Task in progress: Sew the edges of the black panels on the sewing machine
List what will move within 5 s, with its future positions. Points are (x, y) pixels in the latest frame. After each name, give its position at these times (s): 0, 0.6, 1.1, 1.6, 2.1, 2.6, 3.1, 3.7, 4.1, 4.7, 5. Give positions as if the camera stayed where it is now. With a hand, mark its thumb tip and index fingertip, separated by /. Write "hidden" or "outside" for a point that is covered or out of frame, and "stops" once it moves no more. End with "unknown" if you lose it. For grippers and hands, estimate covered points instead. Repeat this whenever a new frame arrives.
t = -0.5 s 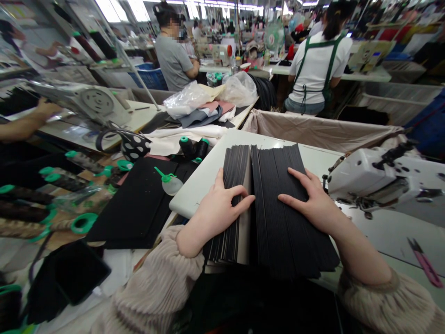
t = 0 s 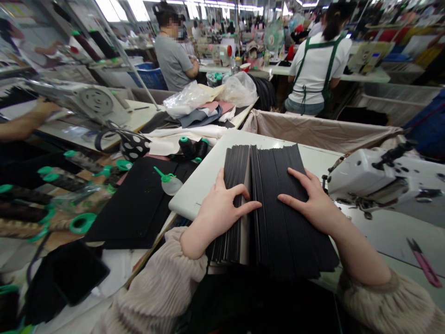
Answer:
left hand: (259, 204)/(245, 198) (256, 204)/(245, 198) (244, 204)/(250, 188) (268, 207)/(254, 200) (266, 207)/(252, 200) (265, 206)/(252, 200) (262, 205)/(253, 200) (271, 207)/(256, 200) (269, 207)/(256, 199) (263, 206)/(252, 199) (261, 203)/(249, 198)
right hand: (281, 196)/(290, 170) (281, 196)/(290, 170) (281, 196)/(290, 170) (281, 196)/(290, 170) (281, 197)/(289, 170) (281, 196)/(290, 170) (282, 197)/(289, 167) (285, 196)/(275, 178) (285, 197)/(271, 180) (282, 198)/(266, 184) (282, 199)/(266, 183)

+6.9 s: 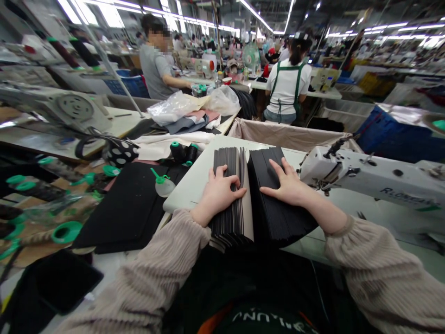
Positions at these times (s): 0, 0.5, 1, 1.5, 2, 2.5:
left hand: (245, 191)/(238, 189) (245, 191)/(237, 189) (242, 191)/(236, 189) (242, 191)/(236, 189) (245, 191)/(239, 186) (260, 200)/(251, 190)
right hand: (261, 189)/(271, 160) (263, 186)/(273, 159) (271, 179)/(281, 159) (270, 178)/(277, 162) (263, 184)/(277, 161) (258, 186)/(272, 162)

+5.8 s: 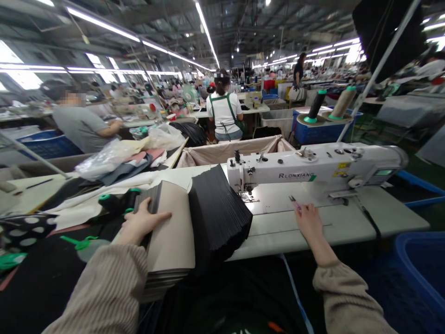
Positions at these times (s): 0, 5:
right hand: (297, 208)/(297, 206) (347, 254)/(330, 251)

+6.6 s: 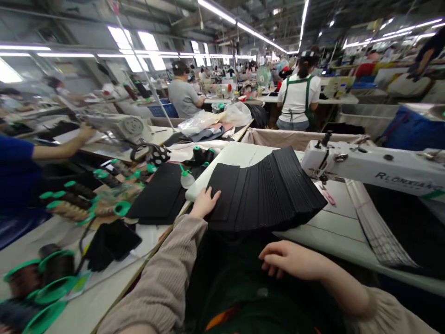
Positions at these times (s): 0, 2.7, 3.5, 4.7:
stack of black panels with beige backing: (264, 193) (272, 186) stops
left hand: (221, 193)/(211, 187) (259, 174)/(261, 174) (257, 176)/(260, 173) (249, 176)/(255, 172)

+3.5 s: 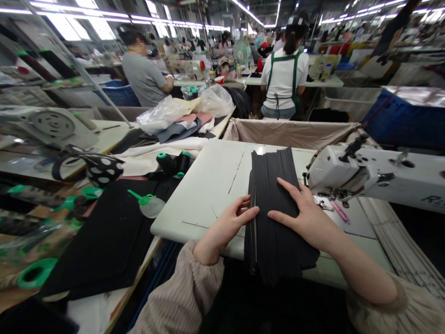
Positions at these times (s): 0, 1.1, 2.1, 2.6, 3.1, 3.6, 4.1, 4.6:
left hand: (258, 208)/(259, 197) (246, 207)/(253, 197) (262, 212)/(255, 212) (262, 212)/(255, 213) (259, 212)/(253, 214) (249, 211)/(251, 192) (272, 218)/(259, 216) (267, 217)/(257, 217)

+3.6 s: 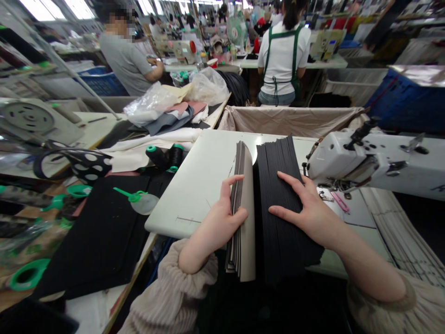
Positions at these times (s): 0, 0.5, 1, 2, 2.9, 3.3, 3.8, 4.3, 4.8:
left hand: (244, 207)/(246, 186) (269, 214)/(256, 212) (264, 213)/(253, 212) (272, 216)/(257, 211) (257, 216)/(253, 208) (267, 213)/(256, 210) (275, 215)/(258, 210) stops

